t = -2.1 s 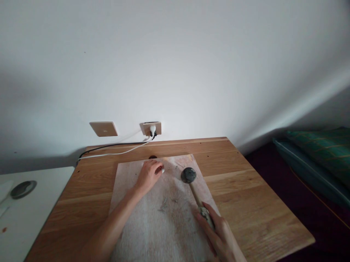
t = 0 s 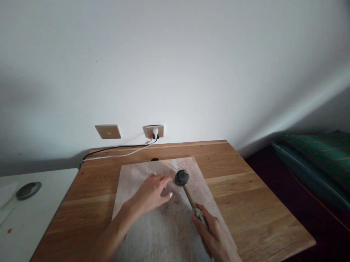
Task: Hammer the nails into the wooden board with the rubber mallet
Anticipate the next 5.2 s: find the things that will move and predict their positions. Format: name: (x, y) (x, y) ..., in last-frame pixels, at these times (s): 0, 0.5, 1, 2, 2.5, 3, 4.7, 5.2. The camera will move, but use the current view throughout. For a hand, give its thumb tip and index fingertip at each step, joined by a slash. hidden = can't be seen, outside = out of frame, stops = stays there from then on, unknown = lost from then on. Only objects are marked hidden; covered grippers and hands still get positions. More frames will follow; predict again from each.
rubber mallet with black head: (193, 205) (193, 205) (193, 205) (193, 205) (188, 201) (173, 191) (174, 194) (203, 209)
thin metal nail: hidden (166, 186) (156, 170) (157, 170) (157, 171) (157, 168) (157, 170) (157, 172)
left hand: (167, 192)/(171, 184) (160, 194)/(167, 195) (154, 172)/(157, 171) (154, 173)/(157, 173) (154, 173)/(157, 173) (153, 174)/(159, 164) (152, 174)/(158, 167) (179, 206)/(183, 208)
right hand: (193, 212)/(190, 207) (196, 214)/(194, 205) (196, 215)/(194, 206) (196, 215)/(195, 205) (187, 210)/(186, 202) (170, 198)/(171, 192) (173, 203)/(175, 195) (203, 220)/(201, 213)

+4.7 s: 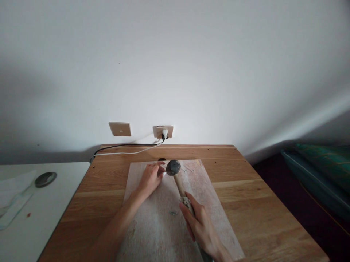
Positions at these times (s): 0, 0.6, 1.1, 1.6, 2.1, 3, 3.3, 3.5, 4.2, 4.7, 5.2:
rubber mallet with black head: (182, 194) (210, 212) (209, 211) (209, 211) (180, 192) (175, 193) (194, 204) (196, 208) stops
thin metal nail: hidden (189, 202) (159, 170) (160, 171) (159, 171) (159, 171) hidden hidden hidden hidden hidden
thin metal nail: (173, 213) (173, 213) (173, 213) (173, 213) (173, 213) (173, 213) (173, 213) (177, 213) (152, 170) stops
left hand: (160, 173)/(166, 166) (187, 206)/(190, 209) (158, 172)/(164, 171) (156, 173)/(161, 172) (155, 174)/(162, 168) (154, 175)/(160, 165) (167, 196)/(173, 189) (177, 221)/(182, 215) (150, 171)/(154, 172) stops
right hand: (182, 203)/(181, 195) (210, 223)/(207, 216) unknown

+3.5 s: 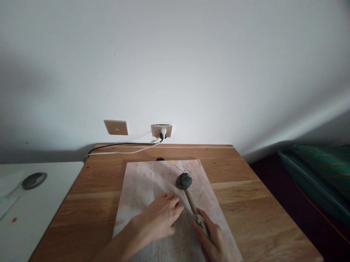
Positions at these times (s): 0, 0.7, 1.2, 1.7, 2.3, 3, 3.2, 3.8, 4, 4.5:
rubber mallet with black head: (194, 210) (194, 210) (194, 210) (193, 210) (167, 194) (165, 196) (165, 195) (189, 205) stops
thin metal nail: (175, 215) (149, 171) (150, 171) (151, 172) (149, 171) (149, 172) (148, 172) (151, 173) (151, 173) hidden
thin metal nail: (171, 216) (171, 216) (171, 216) (171, 216) (171, 216) (171, 216) (171, 216) (171, 216) (174, 215) (147, 174)
left hand: (174, 224)/(180, 218) (147, 172)/(151, 172) (147, 173)/(150, 173) (147, 174)/(151, 173) (145, 176)/(152, 166) (144, 176)/(153, 163) (144, 176)/(153, 163) (164, 203)/(170, 202) (175, 221)/(183, 222) (145, 176)/(150, 176)
right hand: (194, 220)/(191, 211) (197, 222)/(196, 211) (195, 221)/(196, 211) (196, 224)/(196, 212) (165, 203)/(166, 193) (162, 204)/(165, 195) (162, 204)/(165, 195) (188, 215)/(187, 206) stops

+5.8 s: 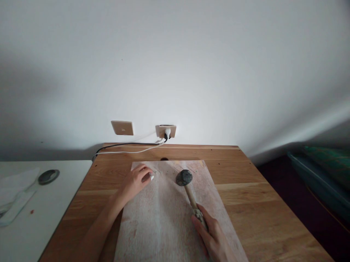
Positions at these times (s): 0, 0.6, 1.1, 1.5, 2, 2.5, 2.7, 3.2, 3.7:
rubber mallet with black head: (194, 206) (168, 194) (163, 194) (160, 195) (160, 195) (161, 196) (162, 196) (173, 205) (179, 213)
left hand: (149, 175)/(153, 175) (145, 175)/(151, 166) stops
right hand: (196, 216)/(196, 207) (166, 205)/(167, 194) (159, 202)/(161, 195) (157, 204)/(161, 195) (157, 205)/(158, 198) (158, 205)/(161, 197) (158, 206)/(161, 197) (172, 219)/(175, 207) (179, 230)/(183, 217)

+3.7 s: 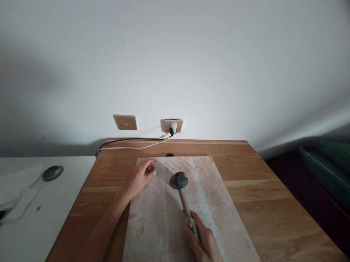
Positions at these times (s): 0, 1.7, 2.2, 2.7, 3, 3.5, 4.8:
rubber mallet with black head: (186, 210) (187, 208) (186, 209) (187, 208) (186, 208) (187, 209) (197, 226)
right hand: (188, 229)/(190, 213) (187, 225)/(185, 214) (186, 226)/(185, 214) (188, 225)/(187, 214) (188, 223)/(185, 213) (188, 227)/(188, 214) (176, 206)/(174, 200)

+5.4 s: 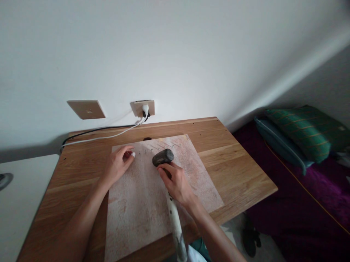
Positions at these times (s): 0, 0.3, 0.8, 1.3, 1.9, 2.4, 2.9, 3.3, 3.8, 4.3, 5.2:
pale wooden board: (157, 183) (157, 183) (157, 183) (157, 183) (157, 183) (157, 183) (157, 183) (157, 183) (157, 183) (164, 183) (215, 164)
left hand: (132, 154)/(135, 149) (132, 154)/(135, 149) (132, 155)/(134, 149) (132, 154)/(135, 150) (191, 212)/(191, 204) (189, 209)/(188, 202) (175, 196)/(174, 185) (152, 182)/(153, 174) (104, 196)/(103, 190) (112, 192)/(112, 190) (187, 176)/(189, 176)
right hand: (160, 168)/(155, 170) (173, 167)/(170, 164) (174, 173)/(173, 169) (171, 174)/(172, 170) (143, 163)/(150, 158) (141, 164)/(148, 159) (149, 163)/(151, 159) (148, 161)/(151, 154) (203, 180)/(204, 168) (208, 180)/(205, 173) (254, 173)/(254, 169)

